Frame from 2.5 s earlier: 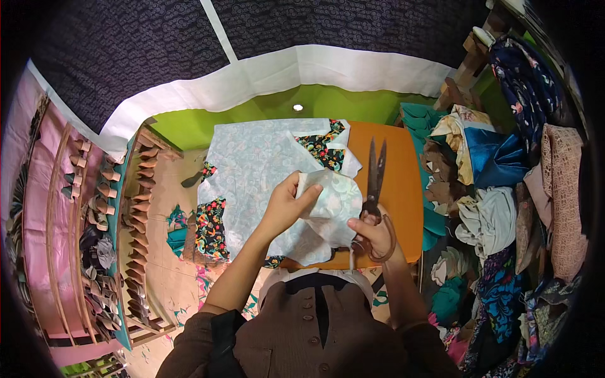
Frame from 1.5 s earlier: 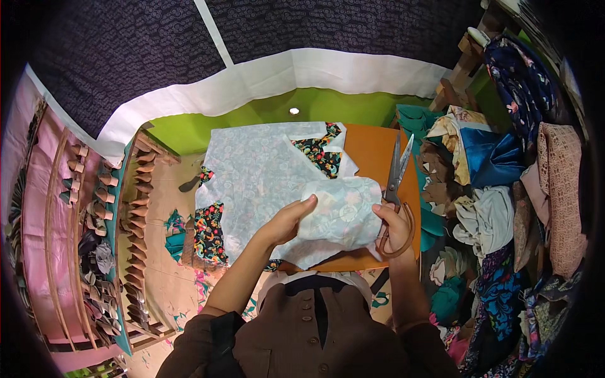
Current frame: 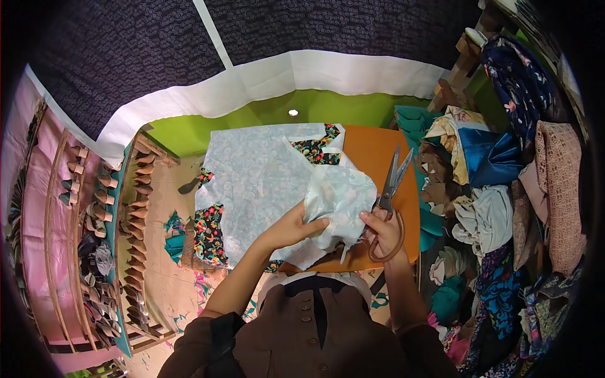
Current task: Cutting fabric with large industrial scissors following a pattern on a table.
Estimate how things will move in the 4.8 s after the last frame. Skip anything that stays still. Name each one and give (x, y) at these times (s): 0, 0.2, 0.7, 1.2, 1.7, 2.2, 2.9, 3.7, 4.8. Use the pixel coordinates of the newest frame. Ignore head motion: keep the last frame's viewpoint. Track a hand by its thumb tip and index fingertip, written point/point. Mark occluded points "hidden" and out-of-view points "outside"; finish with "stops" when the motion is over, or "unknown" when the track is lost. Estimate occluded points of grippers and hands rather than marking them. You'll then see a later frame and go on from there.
large metal tailor's scissors: (386, 203) (386, 204) (384, 211) (383, 214) (388, 207) (393, 203) (386, 194) (388, 228) (365, 241)
left hand: (331, 223)/(329, 200) (334, 223)/(335, 207) (319, 203)/(329, 202) (322, 206)/(327, 206) (310, 197)/(325, 201) (325, 226)/(327, 213) (323, 234)/(329, 212) (301, 188)/(311, 186) (307, 190)/(315, 189)
right hand: (364, 213)/(366, 194) (365, 216)/(366, 196) (366, 229)/(362, 207) (367, 234)/(360, 210) (371, 223)/(366, 202) (373, 213)/(370, 195) (363, 203)/(366, 186) (386, 235)/(374, 227) (368, 252)/(362, 253)

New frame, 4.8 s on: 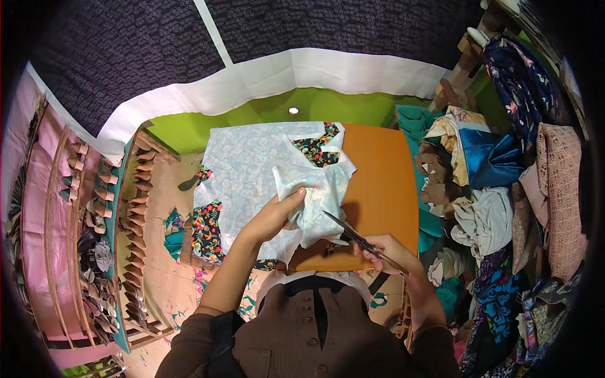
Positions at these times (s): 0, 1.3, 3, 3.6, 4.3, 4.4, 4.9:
left hand: (302, 189)/(311, 188) (328, 240)/(332, 198) (330, 231)/(310, 170) (335, 232)/(313, 171) (335, 234)/(316, 174) stops
right hand: (364, 252)/(358, 253) (357, 272)/(347, 245) (358, 271)/(352, 243) (355, 262)/(352, 241) (352, 276)/(361, 242) (351, 280)/(363, 240) (355, 276)/(358, 248)

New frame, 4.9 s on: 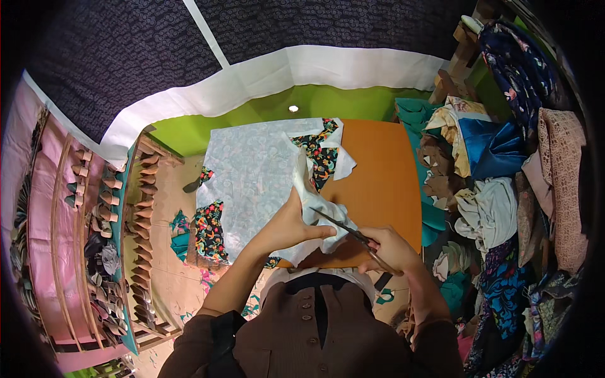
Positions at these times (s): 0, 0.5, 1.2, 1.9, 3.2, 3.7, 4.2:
large metal tailor's scissors: (357, 235) (356, 234) (352, 232) (347, 234) (352, 230) (354, 224) (362, 219)
left hand: (335, 234)/(313, 172) (330, 219)/(291, 160) (334, 220)/(290, 161) (310, 207)/(257, 183) (316, 233)/(264, 192) (315, 208)/(335, 207) (293, 186)/(317, 187)
right hand: (354, 272)/(358, 243) (357, 242)/(352, 246) (365, 251)/(345, 244) (357, 275)/(348, 251) (373, 252)/(335, 245) (358, 249)/(341, 238) (361, 233)/(352, 235)

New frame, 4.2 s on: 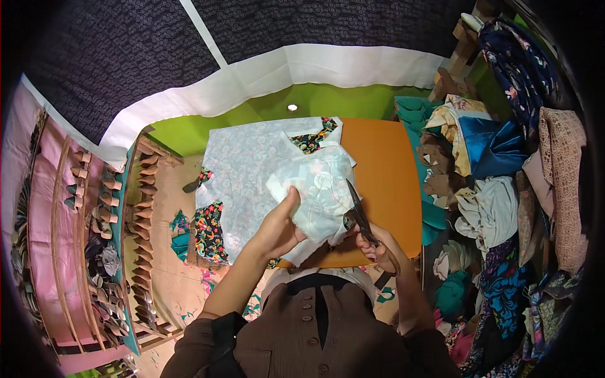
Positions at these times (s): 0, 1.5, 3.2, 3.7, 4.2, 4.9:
large metal tailor's scissors: (362, 219) (369, 229) (351, 239) (352, 232) (354, 229) (354, 227)
left hand: (292, 187)/(316, 188) (295, 172)/(321, 177) (335, 230)/(326, 189) (338, 223)/(323, 185) stops
right hand: (361, 234)/(352, 235) (367, 242)/(357, 238) (359, 258)/(342, 249) (351, 248)/(343, 244) (383, 265)/(344, 245) (370, 257)/(345, 238)

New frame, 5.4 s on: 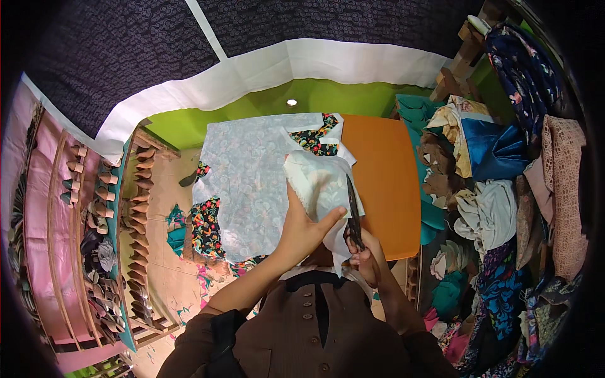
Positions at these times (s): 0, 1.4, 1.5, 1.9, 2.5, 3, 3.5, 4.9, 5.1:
left hand: (341, 211)/(310, 171) (347, 221)/(322, 179) (348, 221)/(322, 179) (350, 226)/(321, 174) (330, 205)/(327, 196) (317, 194)/(325, 195) (331, 202)/(328, 188) (342, 221)/(337, 215) (343, 225)/(339, 220)
right hand: (360, 249)/(345, 234) (380, 248)/(347, 234) (381, 248)/(347, 235) (384, 250)/(350, 228) (381, 251)/(350, 243) (368, 251)/(351, 245) (375, 260)/(351, 243) (368, 249)/(350, 247) (376, 258)/(359, 250)

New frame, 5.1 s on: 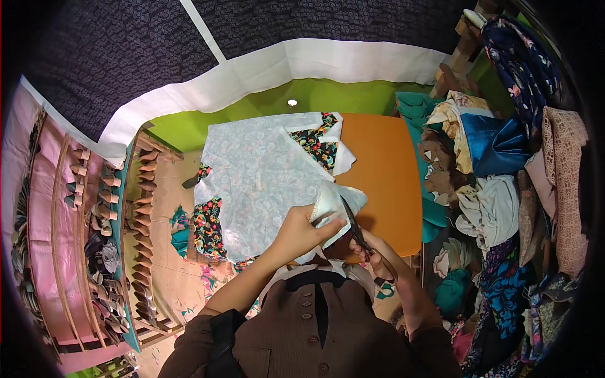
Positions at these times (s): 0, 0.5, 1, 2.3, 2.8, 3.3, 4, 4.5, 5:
large metal tailor's scissors: (357, 232) (359, 233) (356, 230) (353, 228) (350, 229) (351, 231) (346, 227) (339, 227) (336, 225)
left hand: (341, 222)/(337, 217) (342, 222)/(338, 219) (339, 220)/(334, 219) (331, 209)/(332, 215) (333, 216)/(328, 222) (334, 224)/(323, 231) (334, 227)/(321, 233) (324, 222)/(310, 231) (318, 226)/(307, 235)
right hand: (374, 256)/(358, 248) (384, 248)/(350, 248) (383, 249)/(344, 239) (360, 256)/(346, 244) (354, 244)/(344, 242) (350, 246)/(344, 244) (351, 238)/(348, 243) (350, 239)/(340, 244) (341, 239)/(338, 244)

